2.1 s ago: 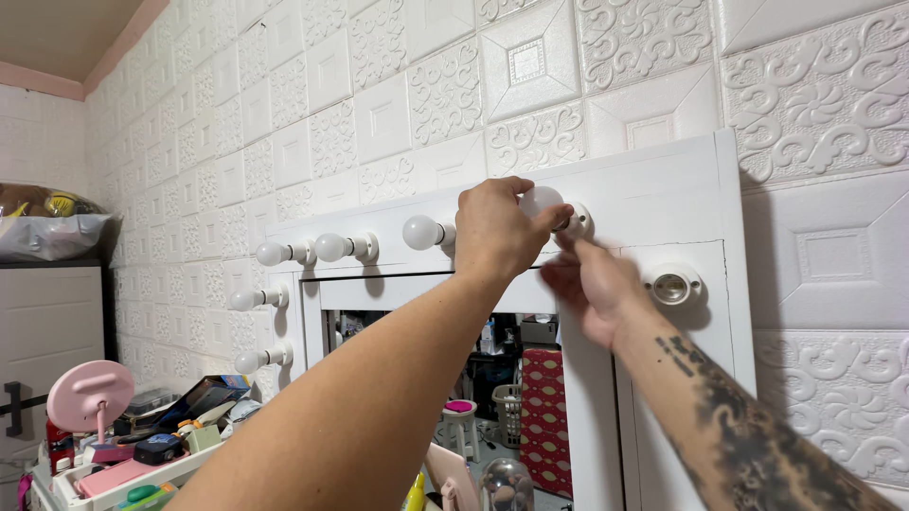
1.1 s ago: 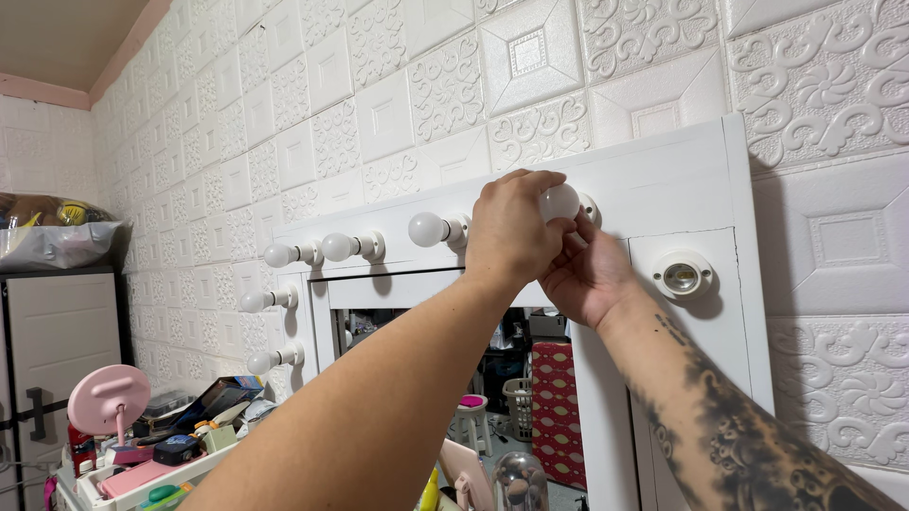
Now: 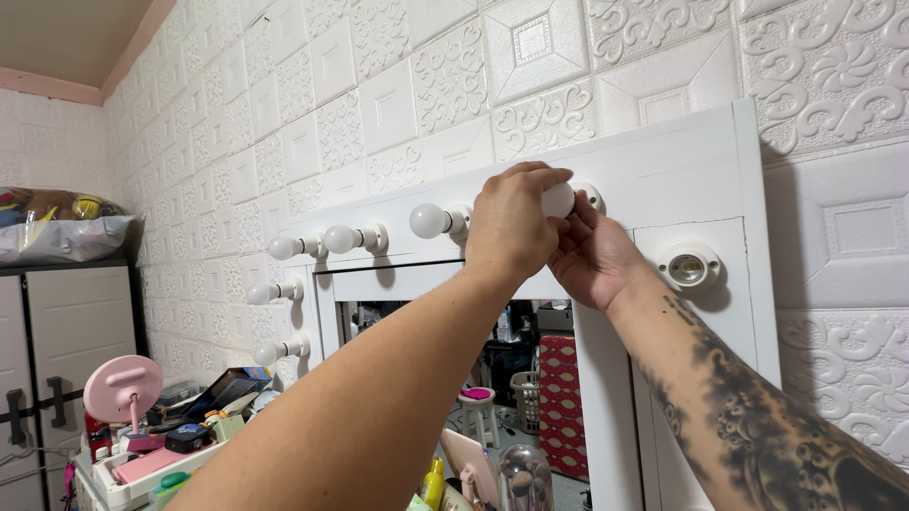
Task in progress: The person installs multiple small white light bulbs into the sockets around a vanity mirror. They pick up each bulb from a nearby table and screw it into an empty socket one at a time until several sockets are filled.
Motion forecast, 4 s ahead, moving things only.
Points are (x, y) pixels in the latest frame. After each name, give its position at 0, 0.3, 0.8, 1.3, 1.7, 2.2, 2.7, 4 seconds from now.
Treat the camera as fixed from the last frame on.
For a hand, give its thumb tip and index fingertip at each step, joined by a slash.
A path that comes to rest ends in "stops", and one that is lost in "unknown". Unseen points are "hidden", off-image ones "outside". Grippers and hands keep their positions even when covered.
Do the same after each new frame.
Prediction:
left hand: (551, 226)/(570, 177) (543, 224)/(576, 196) (575, 208)/(539, 187) (549, 227)/(581, 188) (574, 201)/(535, 200) (550, 228)/(564, 180) (573, 202)/(531, 181) (560, 218)/(542, 181)
right hand: (579, 192)/(557, 200) (580, 199)/(561, 205) (581, 197)/(568, 202) (589, 204)/(567, 203) (591, 196)/(568, 201) (592, 203)/(565, 207) (591, 208)/(575, 208) (588, 197)/(567, 206)

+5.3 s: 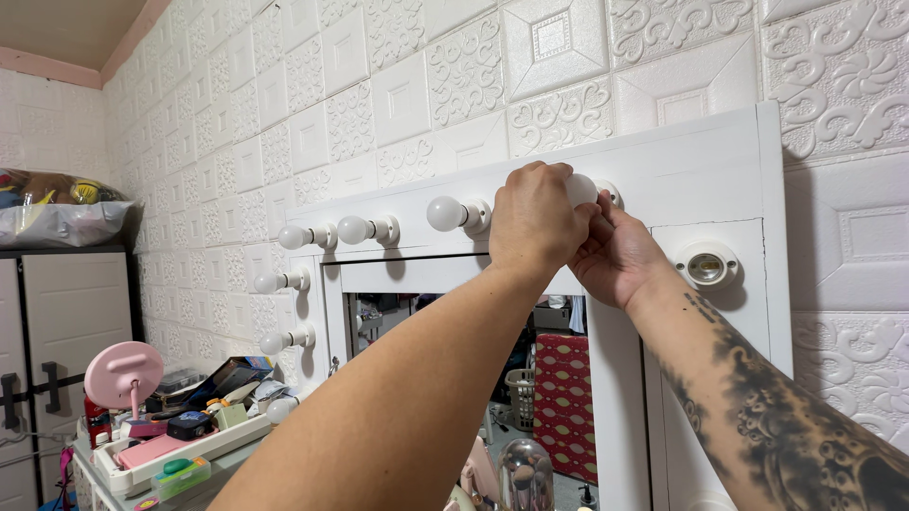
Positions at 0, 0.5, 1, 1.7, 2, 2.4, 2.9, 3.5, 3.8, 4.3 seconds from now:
small white light bulb: (579, 193) (585, 162) stops
left hand: (592, 213)/(567, 176) (530, 178)/(528, 196) (424, 223)/(462, 241) unknown
right hand: (606, 191)/(584, 199) (636, 212)/(588, 221) (749, 231)/(671, 243) unknown

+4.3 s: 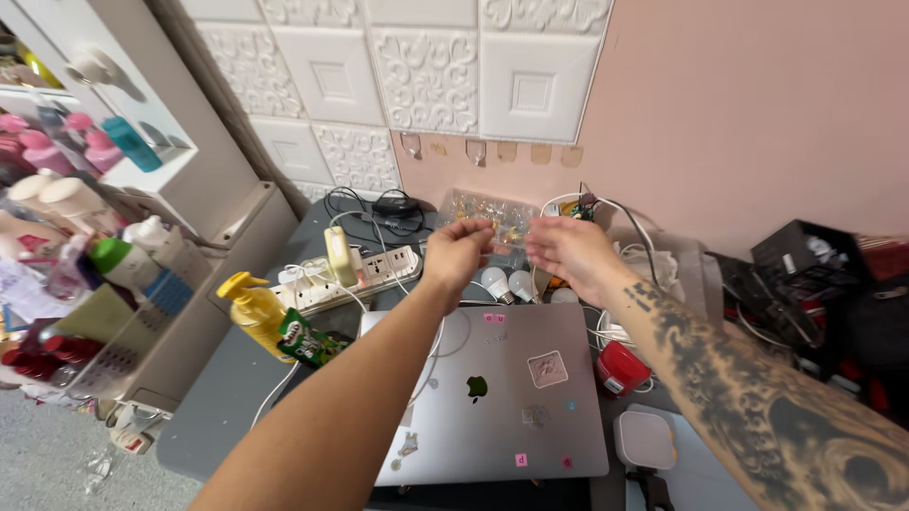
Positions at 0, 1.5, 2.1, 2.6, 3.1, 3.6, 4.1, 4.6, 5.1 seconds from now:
small white light bulb: (494, 281) (483, 262) (481, 230) (393, 148) outside outside outside outside outside
left hand: (488, 232)/(493, 226) (493, 258)/(470, 248) (487, 218)/(477, 217) (379, 130)/(379, 116) outside outside outside outside outside
right hand: (540, 227)/(532, 226) (492, 268)/(483, 243) (503, 243)/(500, 223) (446, 146)/(435, 133) (34, 32)/(59, 24) outside outside outside outside

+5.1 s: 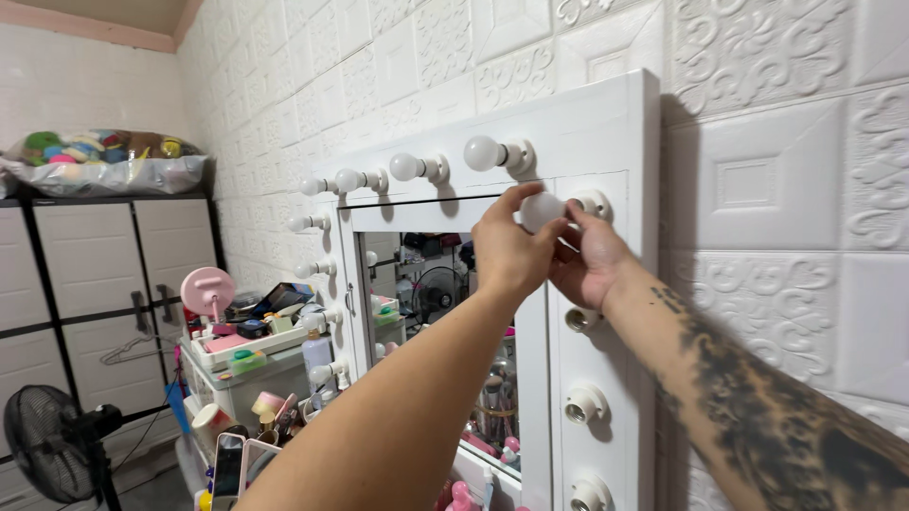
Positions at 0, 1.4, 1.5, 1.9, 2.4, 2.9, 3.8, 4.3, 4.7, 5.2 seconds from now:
left hand: (563, 222)/(538, 188) (576, 205)/(539, 208) (574, 210)/(538, 195) (560, 239)/(554, 193) (575, 211)/(543, 186) (572, 225)/(549, 190) (575, 205)/(539, 212) (540, 234)/(566, 196) (542, 236)/(566, 197) (567, 203)/(540, 215)
right hand: (574, 204)/(550, 216) (587, 192)/(567, 203) (585, 192)/(567, 205) (587, 192)/(564, 206) (577, 190)/(566, 201) (586, 194)/(568, 207) stops

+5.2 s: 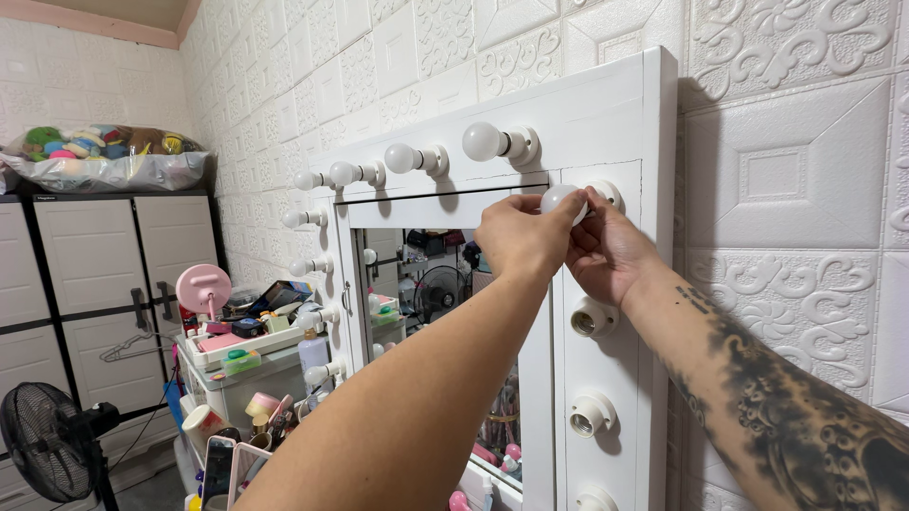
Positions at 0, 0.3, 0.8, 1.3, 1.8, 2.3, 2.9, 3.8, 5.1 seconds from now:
small white light bulb: (564, 203) (566, 203) (562, 203) (560, 204) (564, 202) (571, 220) stops
left hand: (580, 194)/(548, 208) (581, 200)/(553, 202) (590, 201)/(545, 206) (586, 211)/(549, 205) (563, 177)/(531, 193) (472, 213)/(506, 233) (431, 238)/(514, 253) unknown
right hand: (592, 186)/(577, 203) (593, 188)/(575, 204) (591, 189)/(576, 201) (593, 191)/(567, 207) (596, 190)/(575, 203) (657, 217)/(608, 243) (846, 233)/(724, 270) unknown

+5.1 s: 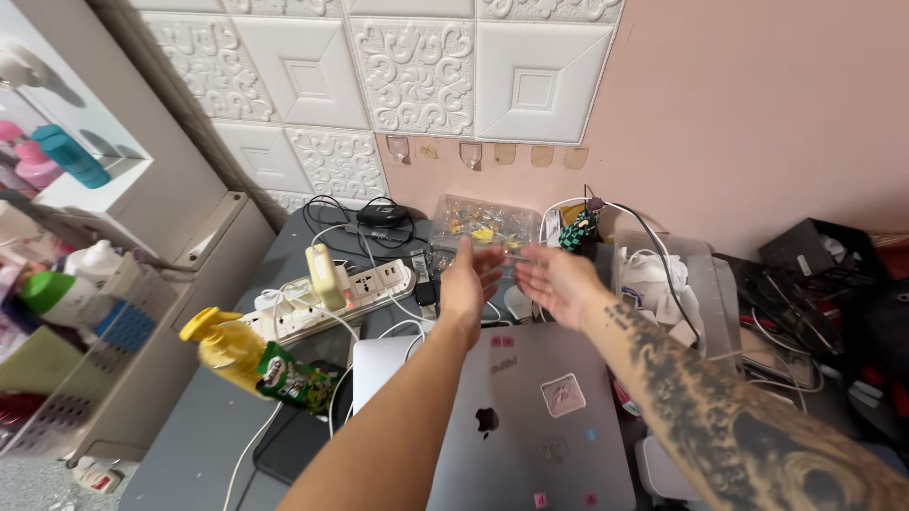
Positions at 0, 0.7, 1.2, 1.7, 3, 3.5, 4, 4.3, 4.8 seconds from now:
small white light bulb: (518, 301) (510, 287) (509, 258) (437, 214) outside outside outside outside outside
left hand: (463, 243)/(500, 254) (493, 263)/(498, 271) (515, 254)/(493, 249) (425, 203)/(421, 189) outside outside outside outside outside
right hand: (538, 250)/(522, 252) (506, 304)/(517, 277) (519, 280)/(522, 239) (492, 203)/(485, 192) outside outside outside outside outside

